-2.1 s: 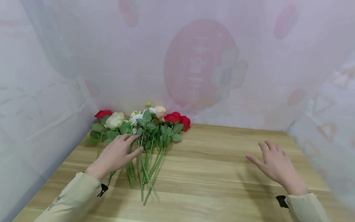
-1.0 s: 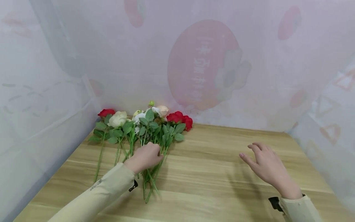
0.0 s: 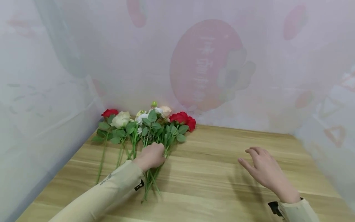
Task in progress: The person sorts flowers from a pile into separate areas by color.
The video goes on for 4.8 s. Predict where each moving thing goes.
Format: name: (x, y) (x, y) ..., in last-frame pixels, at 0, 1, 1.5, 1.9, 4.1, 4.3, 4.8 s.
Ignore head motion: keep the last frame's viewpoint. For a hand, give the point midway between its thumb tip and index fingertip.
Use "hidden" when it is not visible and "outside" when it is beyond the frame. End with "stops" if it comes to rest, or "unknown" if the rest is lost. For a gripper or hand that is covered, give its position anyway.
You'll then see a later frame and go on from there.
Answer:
red rose: (175, 131) (185, 120) (202, 125) (212, 130) hidden (297, 149) (297, 149)
left hand: (157, 157) (181, 150) (199, 156) (205, 168) (167, 154) (164, 153) (162, 155)
right hand: (237, 155) (216, 150) (200, 152) (201, 157) unknown

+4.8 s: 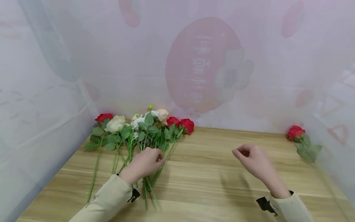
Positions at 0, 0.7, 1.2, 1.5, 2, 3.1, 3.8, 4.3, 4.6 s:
red rose: (179, 136) (179, 136) (177, 139) (179, 139) (187, 130) (211, 135) (222, 148) (257, 142) (286, 149)
left hand: (160, 161) (156, 165) (154, 167) (154, 166) (166, 163) (188, 176) (195, 193) (174, 181) (162, 177)
right hand: (228, 151) (220, 160) (218, 162) (218, 162) (217, 159) (201, 158) (204, 164) (248, 159) (281, 163)

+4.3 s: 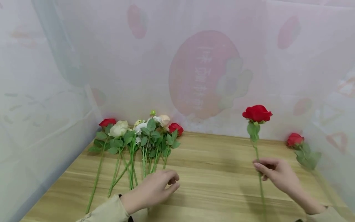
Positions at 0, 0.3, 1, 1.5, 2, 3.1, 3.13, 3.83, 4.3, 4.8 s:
red rose: (256, 145) (284, 153) (299, 159) (296, 159) stops
red rose: (170, 145) (170, 145) (170, 145) (170, 145) (170, 145) (170, 145) (170, 145) (171, 146) (177, 144) (181, 133)
left hand: (175, 184) (164, 180) (161, 178) (160, 174) (159, 151) (159, 170) (159, 171) (153, 171) (159, 170) (171, 164)
right hand: (248, 164) (281, 168) (302, 176) (297, 167) (262, 156) (223, 161) (223, 161) (222, 162) (221, 163) (215, 161)

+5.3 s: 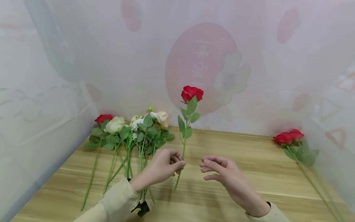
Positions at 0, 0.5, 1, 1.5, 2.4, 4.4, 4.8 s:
red rose: (186, 132) (195, 138) (199, 142) (199, 138) (213, 147) (304, 151) (303, 150)
left hand: (179, 163) (187, 173) (190, 178) (191, 181) (180, 174) (155, 170) (157, 166)
right hand: (198, 160) (191, 156) (189, 159) (189, 161) (211, 167) (306, 164) (274, 155)

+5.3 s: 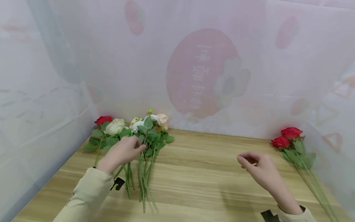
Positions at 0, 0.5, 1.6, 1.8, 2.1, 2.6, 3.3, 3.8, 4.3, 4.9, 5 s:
white flower stem with green bud: (143, 134) (143, 134) (141, 135) (141, 135) (142, 134) (147, 131) (174, 132) (183, 139) (186, 141) (225, 140) (233, 140)
left hand: (139, 151) (136, 157) (135, 157) (135, 157) (136, 155) (144, 152) (167, 158) (179, 166) (181, 166) (164, 164) (158, 162)
right hand: (232, 156) (205, 165) (205, 165) (205, 165) (203, 166) (202, 167) (189, 175) (181, 186) (181, 190) (227, 179) (237, 179)

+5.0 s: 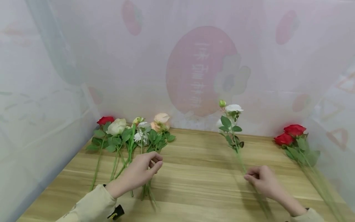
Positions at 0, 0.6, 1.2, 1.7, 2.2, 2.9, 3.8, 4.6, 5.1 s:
white flower stem with green bud: (234, 139) (262, 150) (267, 151) stops
white flower stem: (141, 146) (141, 146) (141, 146) (141, 146) (141, 146) (141, 146) (141, 144) (145, 128) (169, 139)
left hand: (159, 162) (146, 162) (144, 163) (136, 154) (136, 151) (138, 154) (136, 161) (145, 141) (173, 155)
right hand: (239, 177) (275, 181) (280, 184) (275, 172) (243, 166) (221, 167) (218, 169) (214, 169) (196, 172)

